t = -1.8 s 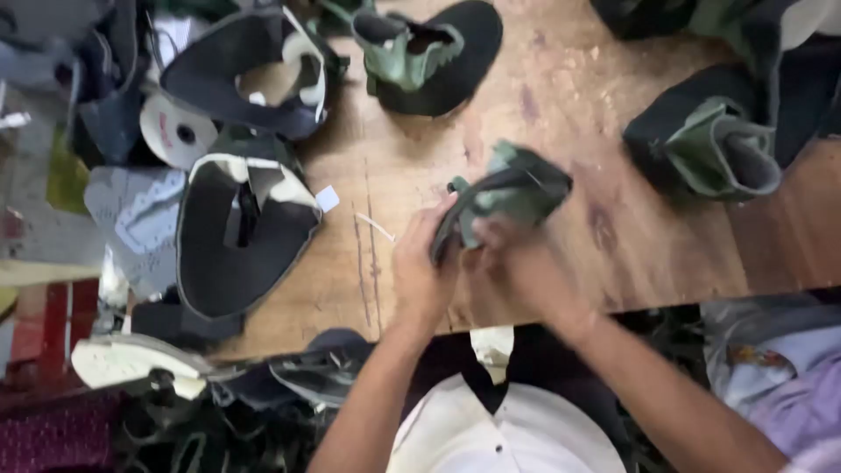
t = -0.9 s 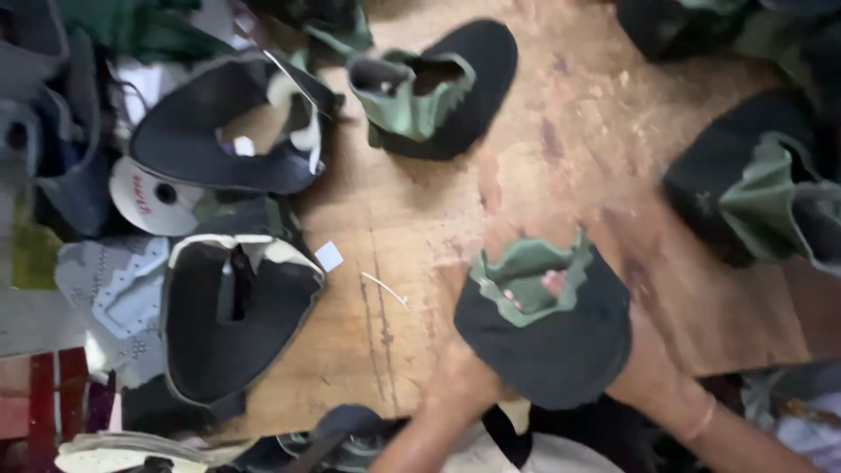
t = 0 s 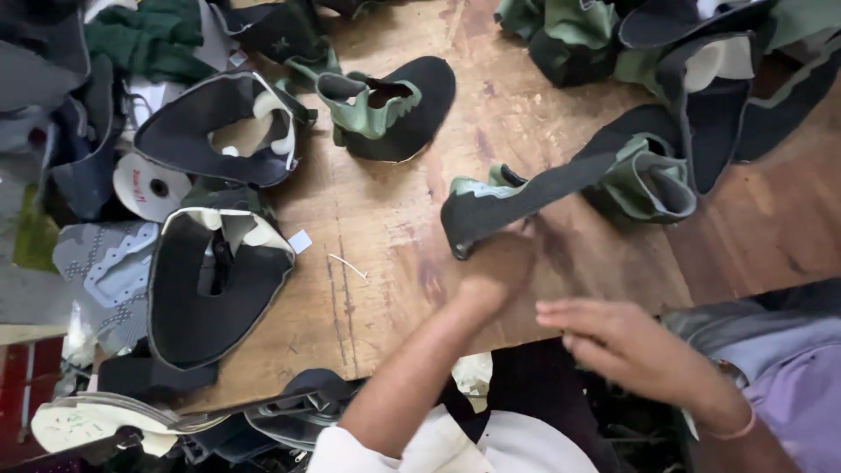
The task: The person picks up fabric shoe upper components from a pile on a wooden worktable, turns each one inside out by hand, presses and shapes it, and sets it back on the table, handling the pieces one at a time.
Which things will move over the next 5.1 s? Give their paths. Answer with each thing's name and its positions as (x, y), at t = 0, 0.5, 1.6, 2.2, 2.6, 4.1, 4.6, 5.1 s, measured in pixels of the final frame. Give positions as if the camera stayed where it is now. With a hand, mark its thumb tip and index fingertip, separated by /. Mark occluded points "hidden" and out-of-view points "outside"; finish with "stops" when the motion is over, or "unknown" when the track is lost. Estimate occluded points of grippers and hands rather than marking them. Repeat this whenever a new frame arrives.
black and green shoe upper: (519, 204) (517, 201) (516, 251) hidden hidden hidden hidden hidden
black and green shoe upper: (390, 109) (390, 109) (390, 109) (383, 107) (365, 146) (525, 230) (509, 231) (500, 231)
left hand: (538, 256)/(535, 225) (519, 274)/(507, 239) (427, 258)/(422, 207) unknown
right hand: (570, 342)/(545, 319) (553, 221)/(532, 194) (504, 322)/(501, 314) (342, 155)/(348, 117) (363, 106)/(369, 96) (492, 281)/(493, 253) (482, 282)/(486, 249) (531, 286)/(527, 267)

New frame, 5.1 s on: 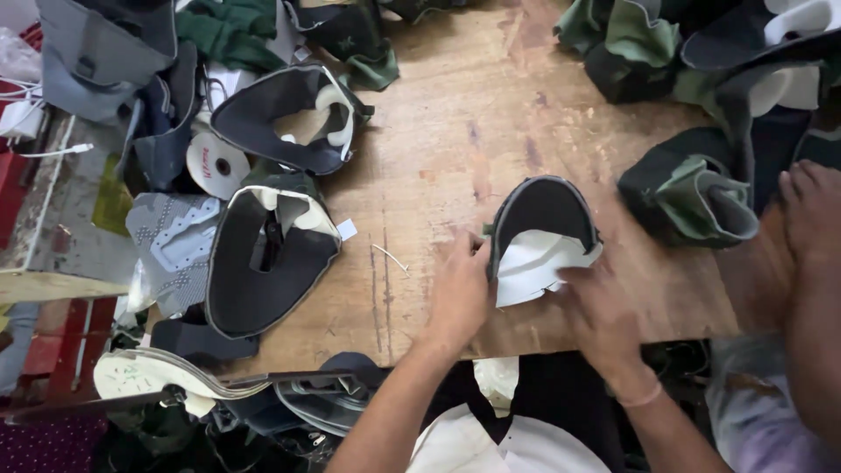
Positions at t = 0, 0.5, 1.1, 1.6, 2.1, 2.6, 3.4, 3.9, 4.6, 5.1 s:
black and green shoe upper: (541, 236) (546, 240) (552, 297) (556, 305) (557, 309) (570, 316) (551, 252) (498, 207) (467, 193) (475, 207)
left hand: (487, 276)/(498, 240) (498, 284)/(516, 243) (487, 278)/(508, 264) (493, 244)/(473, 251) (535, 234)/(517, 229) (532, 224)/(533, 223) (442, 223)/(411, 163) (530, 238)/(518, 240) (500, 210)/(495, 205) (497, 246)/(487, 241)
right hand: (567, 296)/(564, 276) (514, 289)/(527, 250) (527, 315)/(518, 275) (525, 319)/(517, 275) (523, 323)/(514, 279) (524, 318)/(515, 275) (526, 273)/(523, 232) (496, 282)/(507, 259) (490, 276)/(496, 243) (492, 274)/(506, 243)

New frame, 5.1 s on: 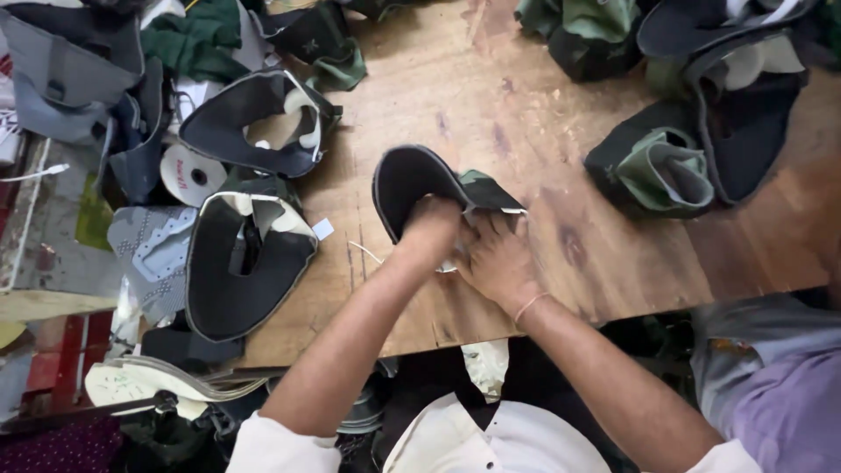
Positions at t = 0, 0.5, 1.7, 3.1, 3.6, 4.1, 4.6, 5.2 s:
black and green shoe upper: (436, 200) (435, 207) (429, 183) (450, 214) (444, 189) (472, 240) (456, 270) (445, 239)
left hand: (462, 237)/(453, 232) (462, 255)/(452, 241) (455, 205)/(451, 213) (469, 237)/(471, 238) (465, 281)/(462, 284) (482, 287)/(474, 221) (473, 290)/(461, 240) (457, 288)/(460, 237)
right hand: (455, 264)/(467, 232) (454, 276)/(471, 239) (447, 262)/(463, 226) (456, 266)/(472, 223) (433, 225)/(452, 184) (522, 266)/(531, 261) (484, 292)/(486, 262) (445, 260)/(423, 218)

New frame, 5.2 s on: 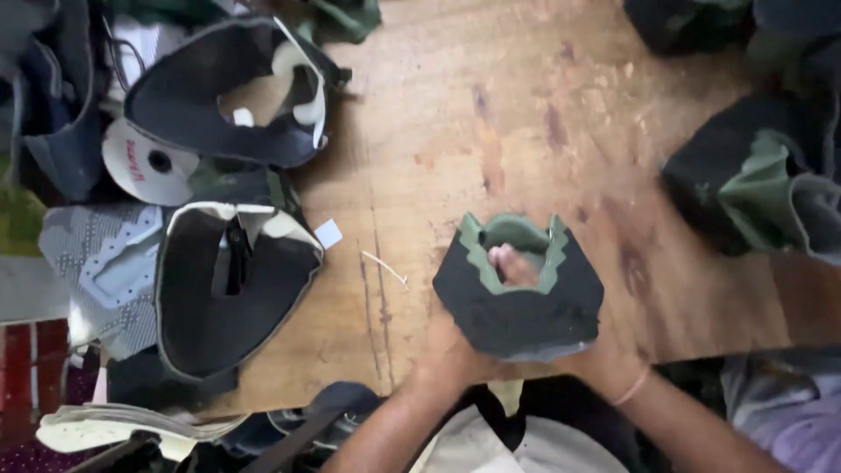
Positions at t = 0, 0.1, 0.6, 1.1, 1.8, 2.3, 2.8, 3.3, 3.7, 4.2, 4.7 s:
black and green shoe upper: (518, 289) (526, 302) (510, 293) (554, 241) (544, 240) (528, 245) (538, 240) (563, 199) (559, 224) (556, 230) (551, 251)
left hand: (523, 343)/(536, 287) (520, 338)/(530, 279) (545, 338)/(560, 290) (567, 285)/(530, 231) (527, 248)/(541, 234) (534, 242)/(537, 234) (533, 235)/(524, 237) (542, 274)/(533, 229) (569, 321)/(540, 257) (559, 328)/(532, 278) (478, 269)/(476, 238)
right hand: (517, 317)/(498, 269) (541, 328)/(527, 273) (563, 369)/(554, 336) (648, 311)/(667, 290) (549, 297)/(545, 260) (536, 299)/(536, 268) (533, 289)/(526, 259) (560, 239)/(540, 223) (543, 246)/(538, 235) (542, 293)/(526, 253) (502, 302)/(513, 257)

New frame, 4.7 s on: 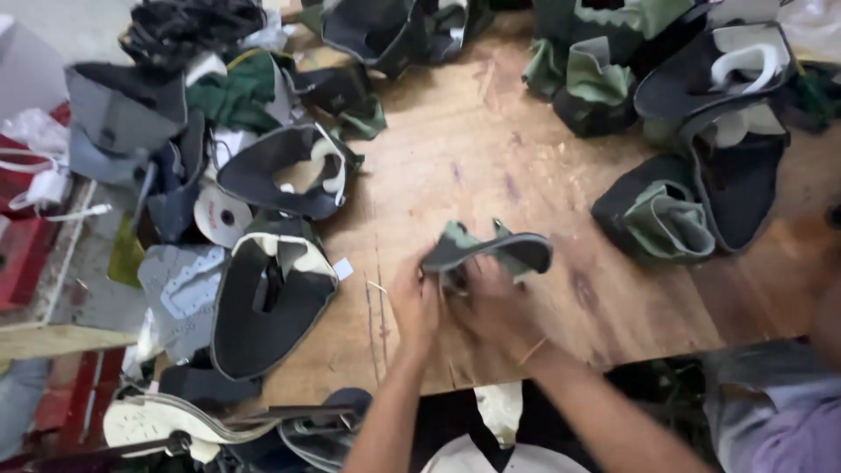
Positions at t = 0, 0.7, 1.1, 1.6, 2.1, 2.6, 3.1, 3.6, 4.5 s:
black and green shoe upper: (484, 254) (445, 271) (435, 273) (426, 279) (445, 285) (446, 282) (432, 287) (439, 289) (441, 271)
left hand: (431, 267)/(429, 245) (452, 283)/(459, 259) (450, 272)/(452, 268) (444, 271)/(451, 258) (457, 286)/(460, 262) (450, 295)/(464, 264) (457, 306)/(460, 282) (450, 273)/(455, 265) (454, 308)/(449, 299)
right hand: (452, 295)/(460, 262) (486, 281)/(477, 263) (471, 272)/(476, 263) (457, 282)/(463, 264) (490, 295)/(489, 294) (481, 312)/(478, 300) (471, 331)/(463, 286) (474, 312)/(469, 293) (467, 302)/(461, 285)

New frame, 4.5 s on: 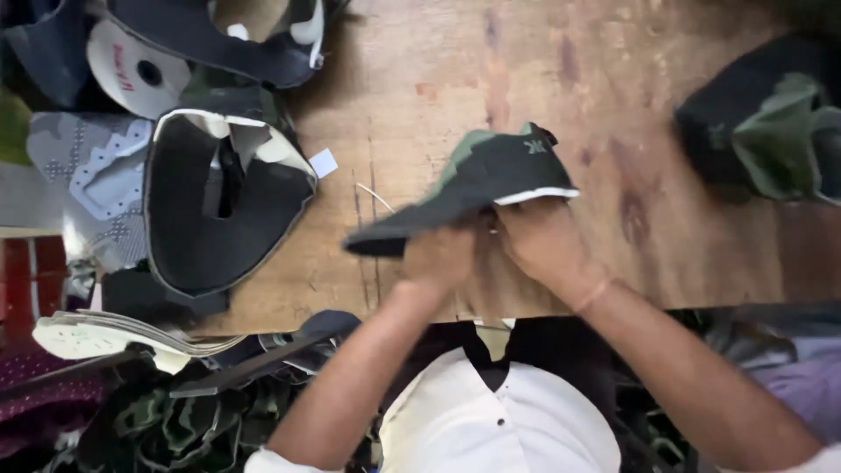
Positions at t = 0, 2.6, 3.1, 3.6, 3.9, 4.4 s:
black and green shoe upper: hidden hidden (526, 185) (606, 246) (604, 217) (593, 192)

